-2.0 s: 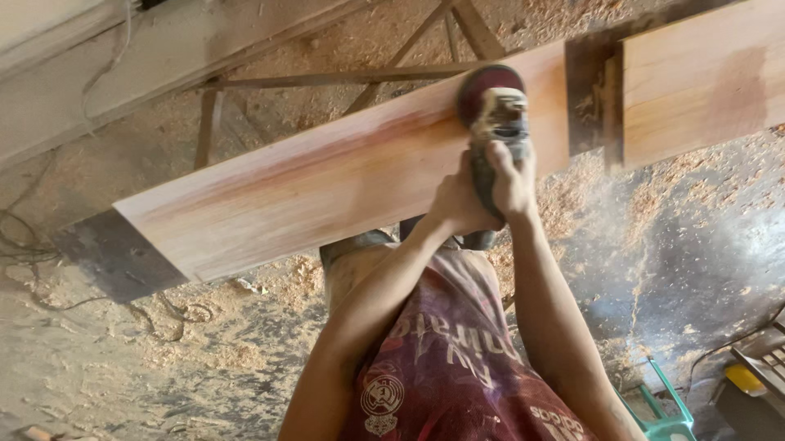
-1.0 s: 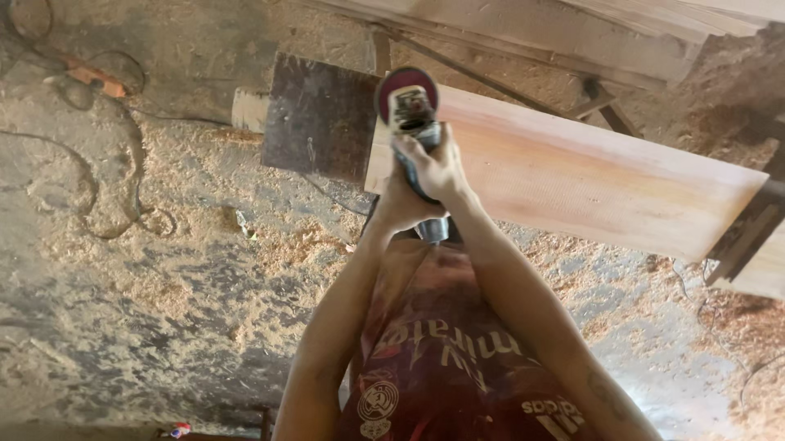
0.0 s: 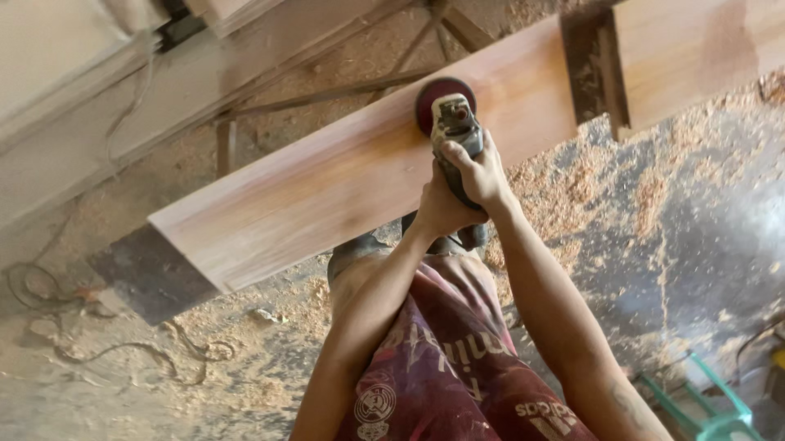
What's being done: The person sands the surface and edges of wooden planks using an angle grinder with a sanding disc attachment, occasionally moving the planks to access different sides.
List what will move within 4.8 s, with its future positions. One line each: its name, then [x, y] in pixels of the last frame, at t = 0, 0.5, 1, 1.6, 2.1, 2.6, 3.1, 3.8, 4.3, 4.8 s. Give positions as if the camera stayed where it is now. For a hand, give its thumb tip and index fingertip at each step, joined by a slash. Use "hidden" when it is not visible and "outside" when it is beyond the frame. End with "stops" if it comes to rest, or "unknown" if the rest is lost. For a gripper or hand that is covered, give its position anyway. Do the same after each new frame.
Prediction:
angle grinder with red sanding disc: [456, 141] [548, 101] [466, 134] [271, 185] [241, 202] [413, 152] [519, 119] [532, 106] [374, 153] [538, 70]
left hand: [490, 212]/[451, 156] [552, 178]/[522, 121] [491, 206]/[453, 155] [323, 239]/[280, 195] [305, 244]/[259, 201] [452, 222]/[410, 162] [542, 192]/[503, 138] [538, 185]/[509, 124] [446, 199]/[407, 158] [553, 150]/[514, 91]
right hand: [449, 146]/[462, 126] [549, 94]/[542, 88] [460, 139]/[461, 123] [251, 194]/[271, 173] [217, 216]/[253, 188] [402, 156]/[415, 136] [515, 116]/[515, 103] [534, 101]/[528, 92] [367, 170]/[390, 138] [537, 57]/[529, 54]

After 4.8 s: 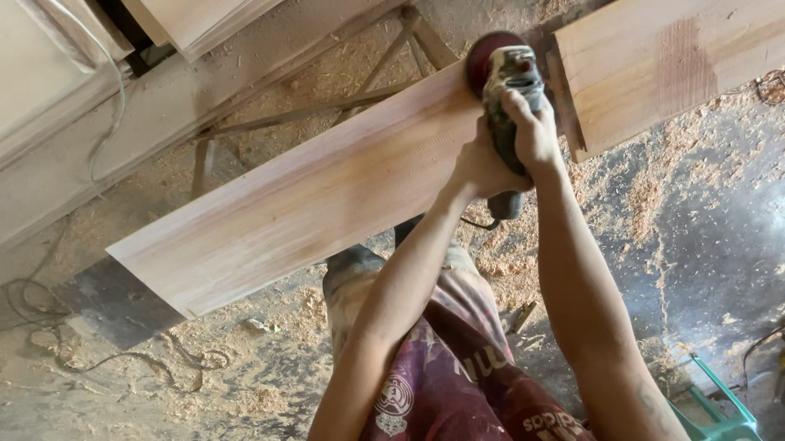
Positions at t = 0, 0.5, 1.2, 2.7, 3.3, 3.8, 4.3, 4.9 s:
angle grinder with red sanding disc: [513, 100] [396, 161] [309, 178] [430, 151] [236, 216] [309, 193] [334, 187] [466, 140]
left hand: [531, 184]/[491, 119] [502, 190]/[468, 113] [367, 232]/[315, 183] [448, 229]/[415, 167] [295, 261]/[253, 219] [357, 258]/[322, 206] [388, 242]/[347, 194] [477, 218]/[448, 154]
right hand: [510, 89]/[503, 84] [384, 165]/[381, 156] [294, 190]/[316, 165] [421, 155]/[420, 141] [217, 232]/[246, 200] [283, 213]/[293, 186] [322, 204]/[344, 176] [458, 139]/[455, 128]

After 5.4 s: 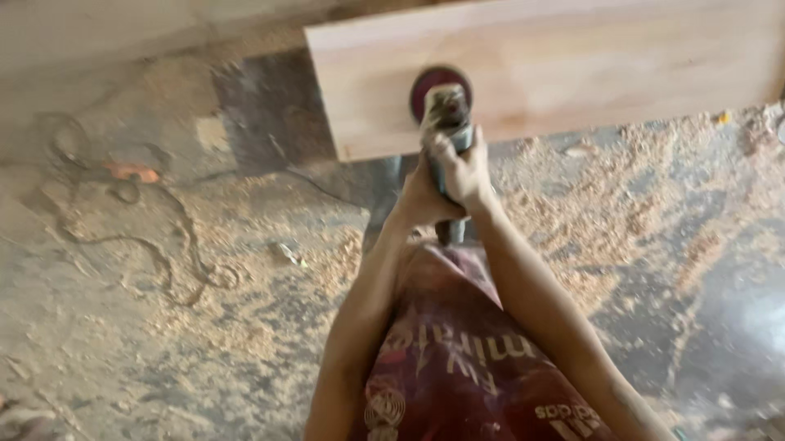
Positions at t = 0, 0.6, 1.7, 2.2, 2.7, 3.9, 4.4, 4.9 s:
angle grinder with red sanding disc: [448, 135] [483, 135] [377, 138] [451, 158] [541, 160] [381, 167] [510, 186] [566, 180]
left hand: [468, 211]/[440, 145] [522, 206]/[495, 155] [425, 202]/[386, 149] [481, 230]/[445, 166] [522, 237]/[505, 167] [436, 221]/[407, 174] [533, 252]/[505, 194] [585, 250]/[565, 191]
right hand: [438, 143]/[454, 129] [473, 140]/[494, 124] [364, 148]/[388, 117] [438, 164]/[458, 145] [539, 159]/[531, 151] [371, 179]/[396, 144] [503, 197]/[518, 174] [566, 191]/[577, 170]

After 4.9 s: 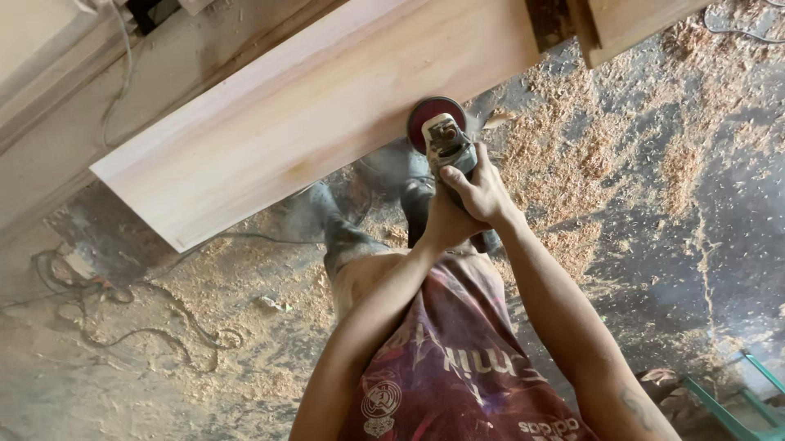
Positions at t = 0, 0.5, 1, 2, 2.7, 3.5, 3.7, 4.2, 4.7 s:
angle grinder with red sanding disc: [451, 156] [526, 121] [442, 148] [433, 143] [537, 114] [315, 199] [366, 172] [479, 110] [479, 110]
left hand: [499, 218]/[462, 165] [548, 191]/[508, 137] [472, 212]/[437, 159] [472, 207]/[442, 157] [536, 193]/[509, 126] [386, 234]/[361, 207] [418, 223]/[393, 185] [516, 175]/[479, 124] [487, 180]/[460, 125]
right hand: [444, 170]/[465, 140] [523, 126]/[527, 106] [436, 162]/[449, 137] [423, 156]/[447, 137] [534, 112]/[540, 99] [306, 217]/[334, 187] [353, 192]/[377, 158] [470, 119]/[491, 104] [474, 116]/[486, 98]

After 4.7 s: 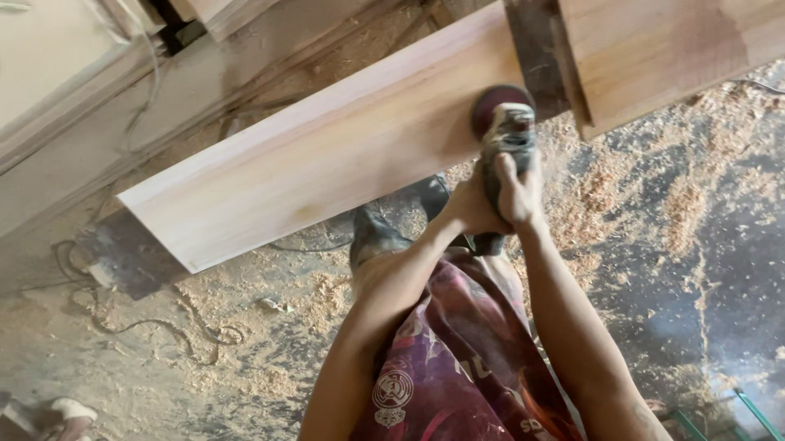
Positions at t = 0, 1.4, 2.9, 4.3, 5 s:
angle grinder with red sanding disc: [508, 152] [523, 138] [476, 150] [390, 172] [516, 94]
left hand: [511, 222]/[487, 162] [533, 216]/[504, 150] [512, 222]/[480, 156] [440, 234]/[407, 179] [516, 186]/[489, 113]
right hand: [503, 160]/[515, 140] [517, 140]/[527, 123] [466, 162]/[489, 141] [380, 190]/[405, 163] [508, 96]/[517, 83]

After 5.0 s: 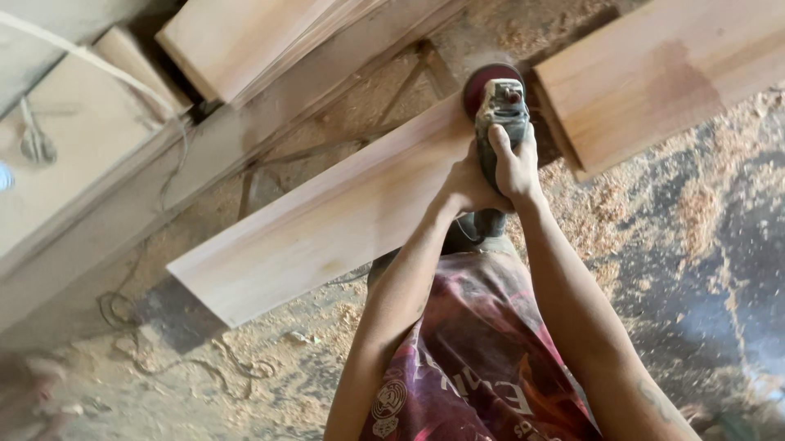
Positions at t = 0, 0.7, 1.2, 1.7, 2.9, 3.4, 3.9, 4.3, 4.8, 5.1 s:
angle grinder with red sanding disc: [502, 125] [234, 251] [382, 214] [512, 183] [524, 228] [522, 290] [506, 307] [526, 303] [534, 291] [550, 297]
pale wooden plank: [356, 206] [356, 206] [356, 206] [356, 206] [356, 206] [342, 170] [344, 145] [306, 133] [320, 158] [325, 172]
left hand: [510, 211]/[480, 142] [308, 272]/[282, 246] [440, 270]/[419, 230] [522, 261]/[496, 190] [525, 303]/[513, 231] [289, 227]/[225, 171] [259, 214]/[202, 178] [194, 227]/[160, 250] [219, 251]/[183, 281] [209, 271]/[166, 289]
right hand: [493, 129]/[502, 114] [224, 276]/[253, 233] [374, 237]/[400, 205] [502, 192]/[515, 172] [522, 238]/[532, 217] [507, 304]/[517, 269] [488, 313]/[499, 290] [509, 312]/[523, 283] [525, 298]/[535, 265] [540, 301]/[545, 275]

